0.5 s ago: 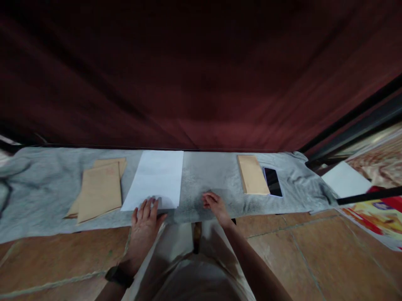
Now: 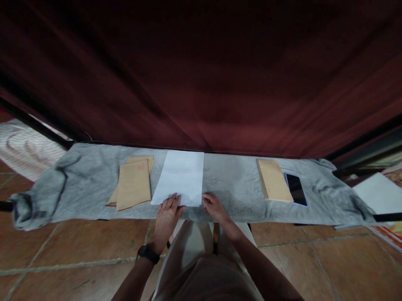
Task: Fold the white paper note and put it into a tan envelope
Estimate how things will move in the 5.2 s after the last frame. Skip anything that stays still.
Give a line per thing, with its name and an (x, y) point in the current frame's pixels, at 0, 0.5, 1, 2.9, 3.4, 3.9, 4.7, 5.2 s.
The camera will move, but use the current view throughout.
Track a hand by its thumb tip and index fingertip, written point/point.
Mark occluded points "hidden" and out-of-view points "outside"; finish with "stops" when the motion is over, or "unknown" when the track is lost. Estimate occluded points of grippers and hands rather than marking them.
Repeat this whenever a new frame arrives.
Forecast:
white paper note: (182, 176) (182, 176) (181, 177) (216, 189) (220, 190) (226, 183) (235, 181) (232, 185)
left hand: (182, 207)/(181, 198) (183, 207)/(181, 198) (183, 206)/(181, 197) (189, 194)/(185, 189) (202, 182)/(198, 182) (211, 175)/(206, 175) (215, 182)/(219, 178) (207, 195)/(220, 187)

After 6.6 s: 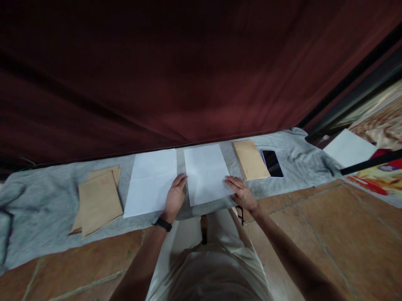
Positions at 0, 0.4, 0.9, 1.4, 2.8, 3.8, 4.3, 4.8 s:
white paper note: (207, 173) (207, 172) (207, 172) (207, 172) (207, 172) (206, 173) (207, 174) (204, 186)
left hand: (180, 189)/(189, 178) (223, 195)/(224, 184) (209, 199)/(205, 185) (204, 202)/(201, 189) (212, 192)/(208, 180) (195, 186)/(192, 176) (192, 197)/(188, 187) (188, 217)/(190, 205)
right hand: (233, 194)/(224, 182) (231, 196)/(222, 187) (230, 196)/(223, 187) (237, 196)/(228, 187) (230, 188)/(228, 177) (226, 179)/(224, 170) (232, 187)/(229, 179) (235, 204)/(228, 194)

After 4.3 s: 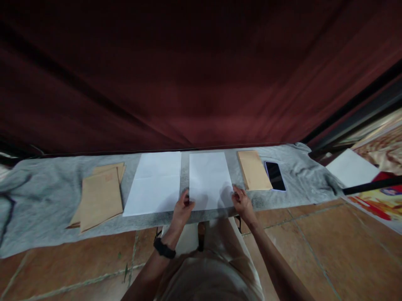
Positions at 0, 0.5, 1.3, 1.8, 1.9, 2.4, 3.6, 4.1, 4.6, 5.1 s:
white paper note: (210, 180) (207, 192) (206, 187) (207, 191) (207, 189) (207, 182) (208, 179) stops
left hand: (193, 202)/(190, 191) (189, 222)/(191, 210) (189, 204)/(191, 195) (193, 214)/(198, 209) (194, 208)/(197, 204) (193, 188)/(193, 189) (191, 178)/(187, 179) stops
right hand: (234, 196)/(231, 187) (236, 214)/(230, 202) (229, 204)/(225, 200) (227, 209)/(221, 205) (227, 204)/(223, 201) (226, 186)/(225, 191) (224, 177)/(226, 182) (224, 177)/(227, 180) stops

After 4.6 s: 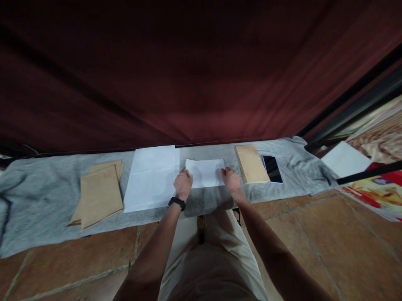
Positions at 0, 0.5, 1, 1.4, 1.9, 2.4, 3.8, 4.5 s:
left hand: (187, 173)/(186, 174) (187, 173)/(185, 175) (188, 174)/(185, 172) (190, 176)/(187, 171) (199, 183)/(197, 173) (200, 181)/(200, 169) (192, 180)/(187, 173) (189, 178)/(185, 172)
right hand: (222, 171)/(225, 173) (222, 171)/(226, 173) (223, 171)/(227, 172) (223, 170)/(228, 171) (225, 170)/(227, 170) (204, 178)/(201, 171) (220, 178)/(220, 170) (220, 179)/(220, 170)

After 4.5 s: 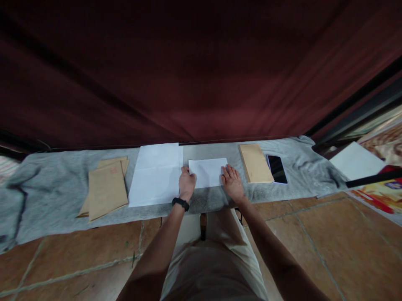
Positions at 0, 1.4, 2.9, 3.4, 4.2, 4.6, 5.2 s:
left hand: (191, 176)/(188, 169) (208, 175)/(205, 165) (204, 176)/(200, 167) (205, 176)/(201, 166) (206, 173)/(202, 164) (201, 176)/(197, 166) (208, 186)/(206, 175)
right hand: (223, 177)/(223, 168) (212, 176)/(211, 167) (212, 171)/(212, 163) (220, 172)/(221, 164) stops

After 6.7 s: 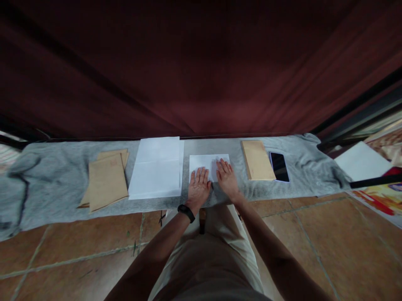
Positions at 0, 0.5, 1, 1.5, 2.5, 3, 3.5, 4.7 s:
creased white paper sheet: (157, 166) (157, 166) (157, 166) (157, 166) (157, 156) (157, 159) (156, 160) (152, 167)
left hand: (209, 182)/(208, 171) (209, 183)/(208, 171) (213, 171)/(211, 161) (206, 169)/(203, 160) (162, 147)/(150, 140) (145, 157)/(133, 148) (140, 157)/(139, 153) (130, 178)/(141, 174)
right hand: (218, 172)/(217, 163) (218, 171)/(219, 162) (219, 171)/(219, 162) (218, 171)/(219, 162) (213, 168)/(212, 160) (213, 168)/(212, 160) (213, 168)/(213, 160) (206, 174)/(209, 162)

